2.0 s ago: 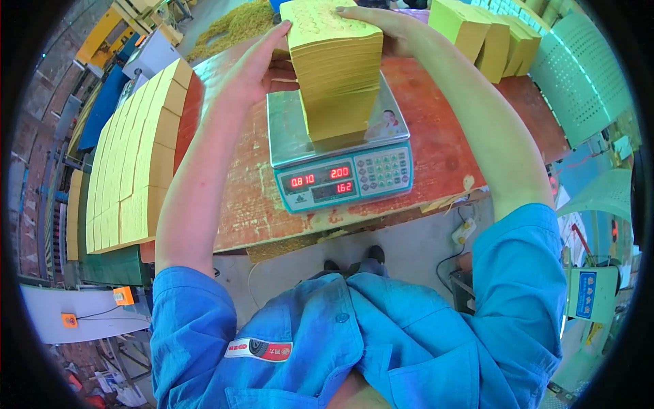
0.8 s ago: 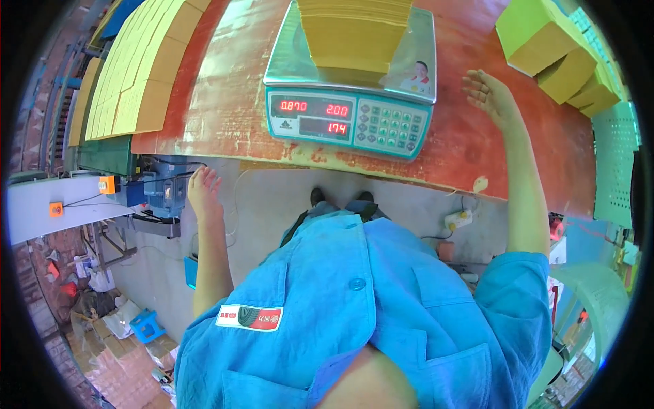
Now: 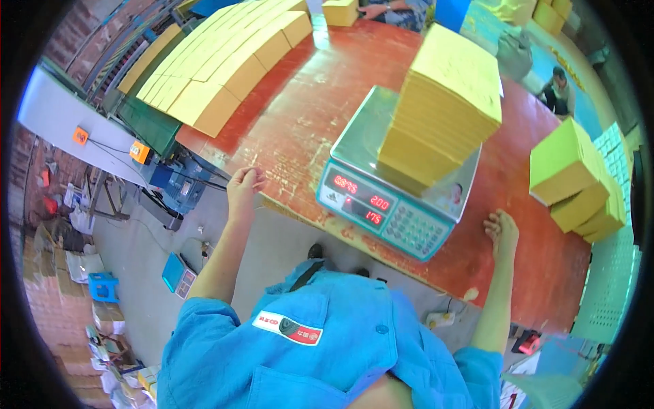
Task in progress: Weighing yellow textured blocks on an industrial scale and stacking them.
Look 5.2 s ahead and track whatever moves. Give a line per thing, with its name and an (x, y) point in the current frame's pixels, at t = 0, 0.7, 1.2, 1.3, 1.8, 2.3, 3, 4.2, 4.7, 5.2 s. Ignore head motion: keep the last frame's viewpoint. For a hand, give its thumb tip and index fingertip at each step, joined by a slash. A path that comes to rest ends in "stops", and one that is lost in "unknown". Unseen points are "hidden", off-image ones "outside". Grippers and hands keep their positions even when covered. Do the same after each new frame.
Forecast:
thin bundle of yellow textured paper: hidden (416, 66) (434, 75) (435, 73) (425, 60) (304, 73) (486, 270) (476, 35) (470, 55) (467, 61)
left hand: (251, 169)/(257, 168) (368, 76)/(369, 75) (437, 106)/(438, 101) (436, 103)/(437, 99) (417, 88)/(417, 85) (283, 71)/(294, 65) (452, 259)/(471, 214) (445, 15)/(444, 30) (439, 29)/(431, 42) (434, 35)/(420, 50)
right hand: (502, 215)/(497, 211) (470, 268)/(479, 260) (459, 283)/(474, 280) (461, 282)/(476, 279) (462, 277)/(476, 274) (462, 257)/(484, 249) (475, 281)/(484, 271) (523, 59)/(514, 66) (503, 74)/(496, 85) (502, 81)/(501, 79)

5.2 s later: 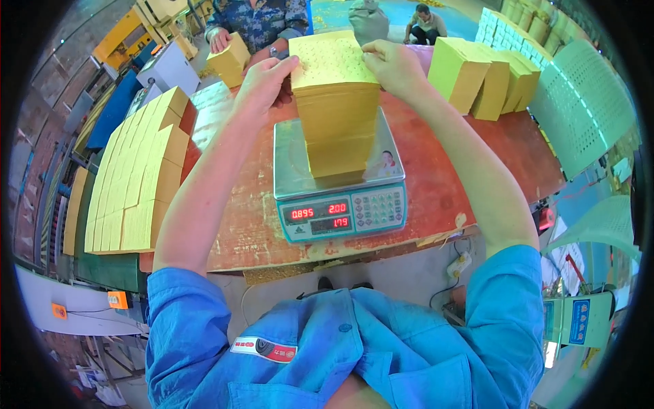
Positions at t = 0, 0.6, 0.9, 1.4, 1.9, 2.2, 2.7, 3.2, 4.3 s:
yellow textured paper sheet: hidden hidden hidden hidden hidden hidden hidden (337, 57) (383, 221)
left hand: (298, 57)/(294, 76) (264, 53)/(278, 73) (269, 61)/(290, 64) (234, 96)/(241, 89) (239, 253)/(224, 243) (239, 257)/(225, 245) (232, 237)/(224, 226) (326, 83)/(326, 67) (327, 269)/(311, 231)
right hand: (366, 56)/(365, 54) (375, 53)/(365, 41) (367, 55)/(360, 44) (388, 77)/(384, 62) (463, 175)/(462, 164) (463, 178)/(463, 167) (464, 175)/(464, 164) (465, 180)/(465, 170) (403, 226)/(396, 208)

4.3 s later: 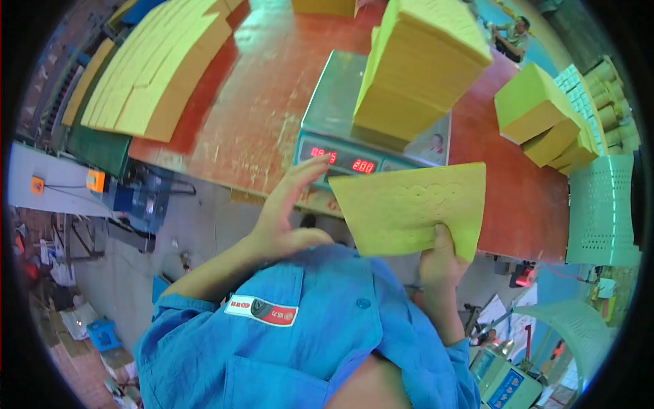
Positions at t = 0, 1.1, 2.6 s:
yellow textured paper sheet: (411, 210) (270, 110) hidden
left hand: (329, 234)/(330, 185) (229, 129)/(244, 120) outside
right hand: (429, 225)/(430, 203) (291, 145)/(294, 134) (463, 92)/(454, 84)

